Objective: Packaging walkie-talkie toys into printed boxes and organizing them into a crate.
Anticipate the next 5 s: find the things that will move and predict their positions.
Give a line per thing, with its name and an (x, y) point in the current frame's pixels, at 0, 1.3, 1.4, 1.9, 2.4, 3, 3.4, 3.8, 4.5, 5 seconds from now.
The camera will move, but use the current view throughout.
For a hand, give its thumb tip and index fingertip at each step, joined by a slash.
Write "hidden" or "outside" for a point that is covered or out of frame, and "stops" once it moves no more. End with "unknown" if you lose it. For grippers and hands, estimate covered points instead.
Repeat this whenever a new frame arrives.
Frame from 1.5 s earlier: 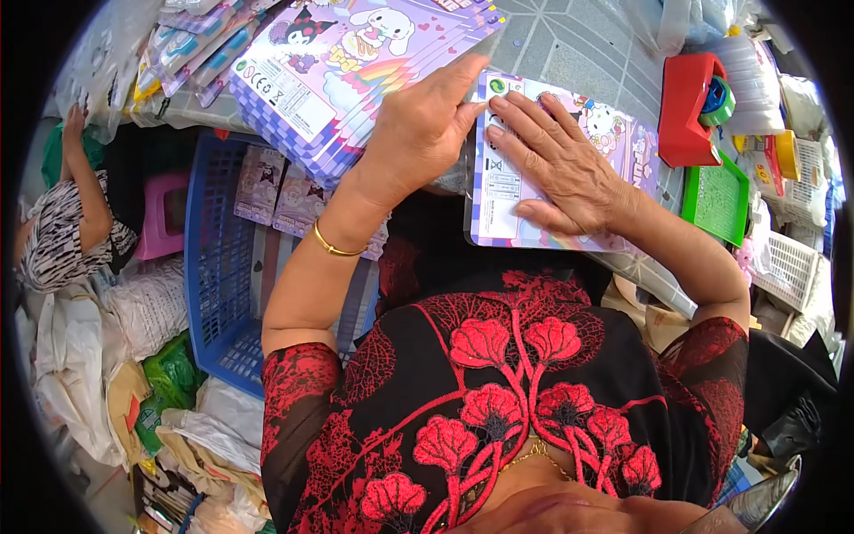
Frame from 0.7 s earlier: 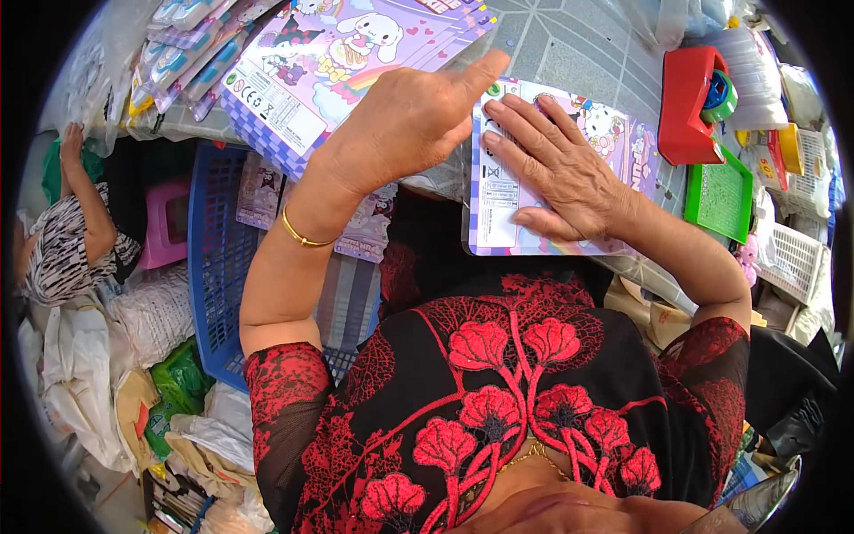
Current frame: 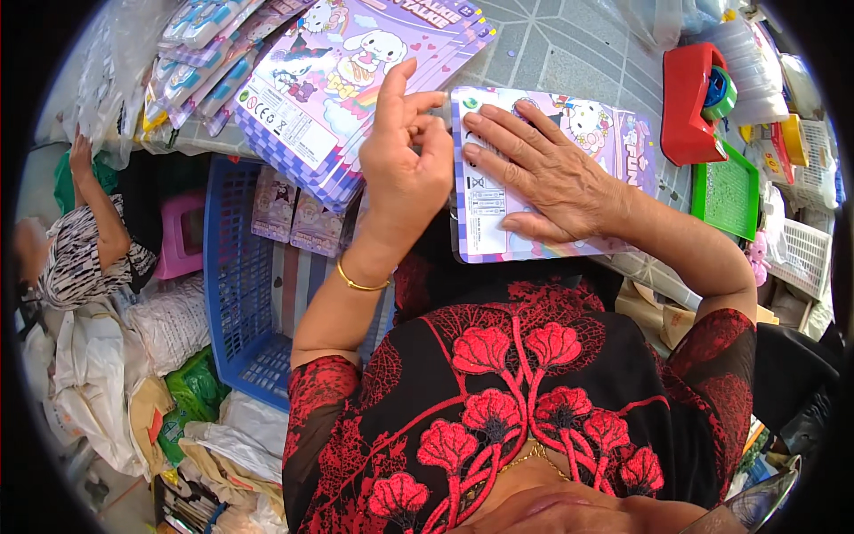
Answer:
purple walkie-talkie blister package: (550, 174) (551, 170) (546, 174) (550, 156) (579, 130) (581, 135) (587, 139) (594, 138) stops
left hand: (438, 122)/(409, 63) (454, 143)/(429, 96) (440, 158)/(412, 108) (468, 218)/(445, 156) (511, 124)/(507, 115) (519, 135)/(511, 121) (527, 137)/(519, 127) (539, 139)/(531, 129) stops
right hand: (510, 217)/(475, 148) (518, 217)/(502, 167) (526, 220)/(510, 168) (600, 213)/(607, 173) (630, 175)/(641, 144) (717, 148)/(710, 143) (727, 137)/(721, 148) (722, 153)/(717, 163) (717, 163)/(702, 163) (723, 156)/(713, 160)

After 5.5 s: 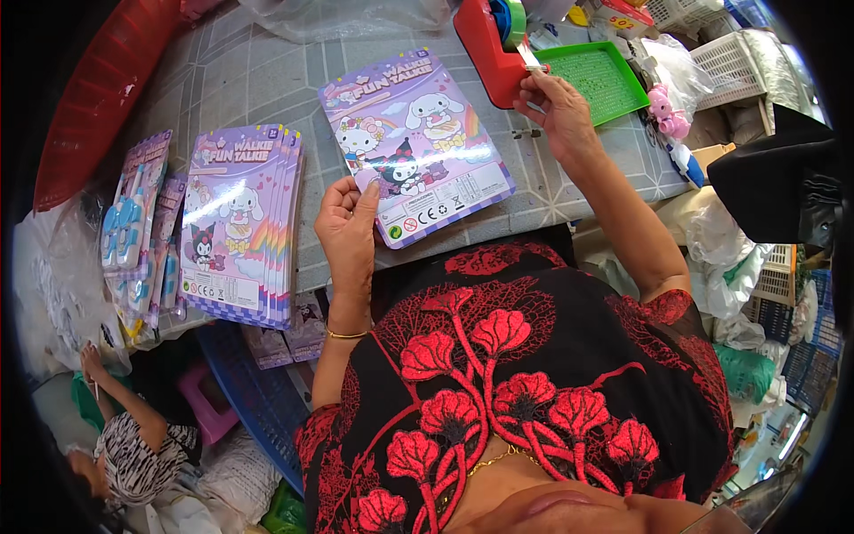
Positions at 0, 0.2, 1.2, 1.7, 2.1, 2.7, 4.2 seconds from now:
small strip of clear tape: (530, 59) (530, 59) (529, 67) (524, 101) (403, 150) (364, 165) (370, 154)
left hand: (373, 186)/(365, 178) (373, 185)/(364, 178) (369, 186)/(360, 178) (368, 187)/(359, 178) (371, 181)/(368, 171) (363, 171)/(366, 161) (365, 160)/(372, 166)
right hand: (538, 72)/(531, 80) (535, 75)/(527, 79) (534, 77)/(524, 83) (532, 103)/(523, 112) (414, 150)/(421, 153) (379, 163)/(387, 162) (375, 142)/(420, 124)

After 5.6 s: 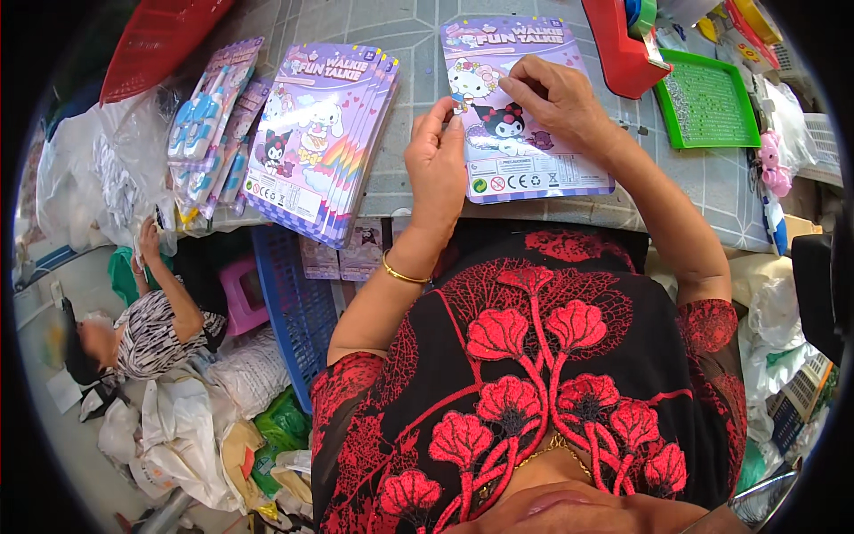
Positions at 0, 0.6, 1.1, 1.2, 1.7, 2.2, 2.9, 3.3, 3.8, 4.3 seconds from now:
purple walkie-talkie blister package: (523, 109) (520, 112) (521, 118) (522, 114) (559, 120) (536, 121) (535, 123) (487, 114) (520, 126) (523, 131)
small strip of clear tape: hidden hidden hidden hidden (634, 28) (635, 37) (621, 43) (619, 55) (470, 96) (469, 98)
left hand: (456, 121)/(454, 103) (463, 125)/(462, 113) (504, 168)/(513, 174) (511, 164)/(521, 173) (554, 161)/(574, 190) (534, 162)/(555, 178) (500, 62)/(492, 48) (433, 76)/(429, 80) (460, 111)/(462, 106) (466, 111)/(472, 100)
right hand: (508, 85)/(518, 83) (561, 95)/(563, 88) (649, 55)/(647, 51) (641, 49)/(637, 48) (631, 24)/(642, 41) (637, 38)/(639, 52) (620, 46)/(617, 62) (611, 57)/(609, 64) (489, 94)/(489, 97) (492, 100)/(489, 99)

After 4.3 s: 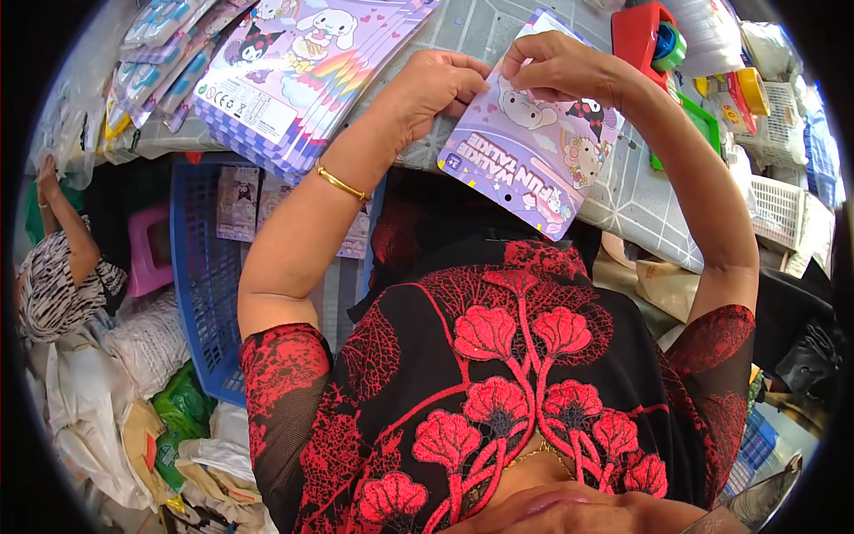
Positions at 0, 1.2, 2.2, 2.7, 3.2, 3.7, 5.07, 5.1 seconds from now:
purple walkie-talkie blister package: (536, 127) (537, 128) (542, 122) (535, 119) (520, 110) outside outside outside
left hand: (486, 86)/(493, 78) (497, 79)/(495, 79) (497, 78)/(495, 78) (507, 73)/(492, 82) (479, 105)/(479, 97) (450, 51)/(411, 25) (455, 174)/(462, 142) (466, 170)/(471, 137)
right hand: (520, 86)/(511, 84) (505, 62)/(513, 77) (504, 69)/(551, 86) (525, 85)/(544, 88) (588, 151)/(571, 121) (639, 33)/(626, 45) outside (722, 10)/(720, 8)

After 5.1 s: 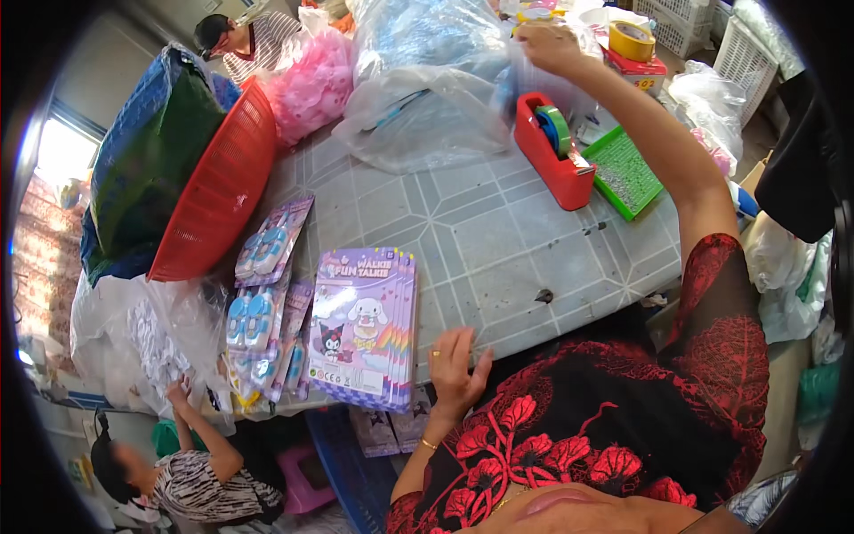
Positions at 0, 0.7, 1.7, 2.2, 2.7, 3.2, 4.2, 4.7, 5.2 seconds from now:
clear plastic blister tray: hidden (545, 63) (545, 22) (494, 265) (503, 277) (503, 277) (510, 273) (503, 282) (500, 272)
white and blue toy walkie-talkie: hidden hidden hidden hidden (396, 121) (393, 126) (488, 273) (482, 285) (481, 290)
left hand: (477, 353)/(463, 334) (467, 344)/(452, 326) (468, 346)/(453, 328) (470, 329)/(434, 310) (495, 322)/(441, 310) (495, 324)/(446, 312) (470, 317)/(453, 300) (485, 314)/(455, 297) (506, 322)/(473, 305)
right hand: (516, 49)/(516, 46) (553, 61)/(554, 63) (552, 2)/(554, 1) (525, 305)/(520, 299) (412, 109)/(413, 108) (409, 125)/(400, 114) (538, 234)/(509, 238) (509, 235)/(494, 240) (409, 132)/(420, 107)

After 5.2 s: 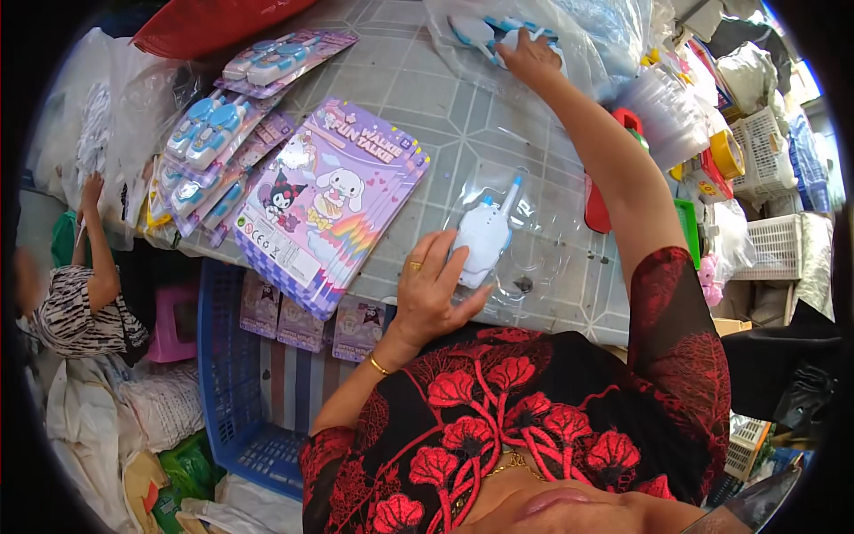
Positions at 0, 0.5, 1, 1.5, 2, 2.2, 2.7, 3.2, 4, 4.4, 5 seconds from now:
clear plastic blister tray: (504, 234) (506, 236) (549, 249) (549, 249) (524, 233) (519, 237) (507, 238) (470, 238) (476, 238) (486, 257) (467, 242)
white and blue toy walkie-talkie: (482, 240) (476, 238) (536, 245) (536, 245) (503, 237) (499, 240) (490, 242) (448, 225) (452, 227) (469, 231) (472, 218)
white and blue toy walkie-talkie: (514, 43) (525, 97) (514, 260) (546, 270) (547, 231) (538, 238) (526, 238) (494, 241) (496, 251) (492, 272) (460, 258)
purple printed backing card: (327, 200) (327, 200) (327, 200) (327, 200) (327, 200) (327, 200) (327, 200) (327, 200) (339, 176) (395, 152) (585, 269)
left hand: (483, 286)/(465, 250) (478, 281)/(460, 246) (517, 303)/(493, 235) (539, 288)/(519, 228) (497, 281)/(520, 267) (481, 285)/(510, 274) (485, 295)/(488, 252) (438, 244)/(405, 206) (419, 232)/(408, 208) (433, 226)/(421, 199) (455, 195)/(464, 170)
right hand: (501, 46)/(527, 35) (532, 85)/(532, 76) (517, 305)/(533, 250) (568, 272)/(572, 228) (560, 225)/(570, 196) (539, 234)/(552, 208) (523, 257)/(550, 214) (498, 279)/(518, 227) (417, 117)/(430, 114) (464, 110)/(470, 114) (653, 300)/(645, 301)

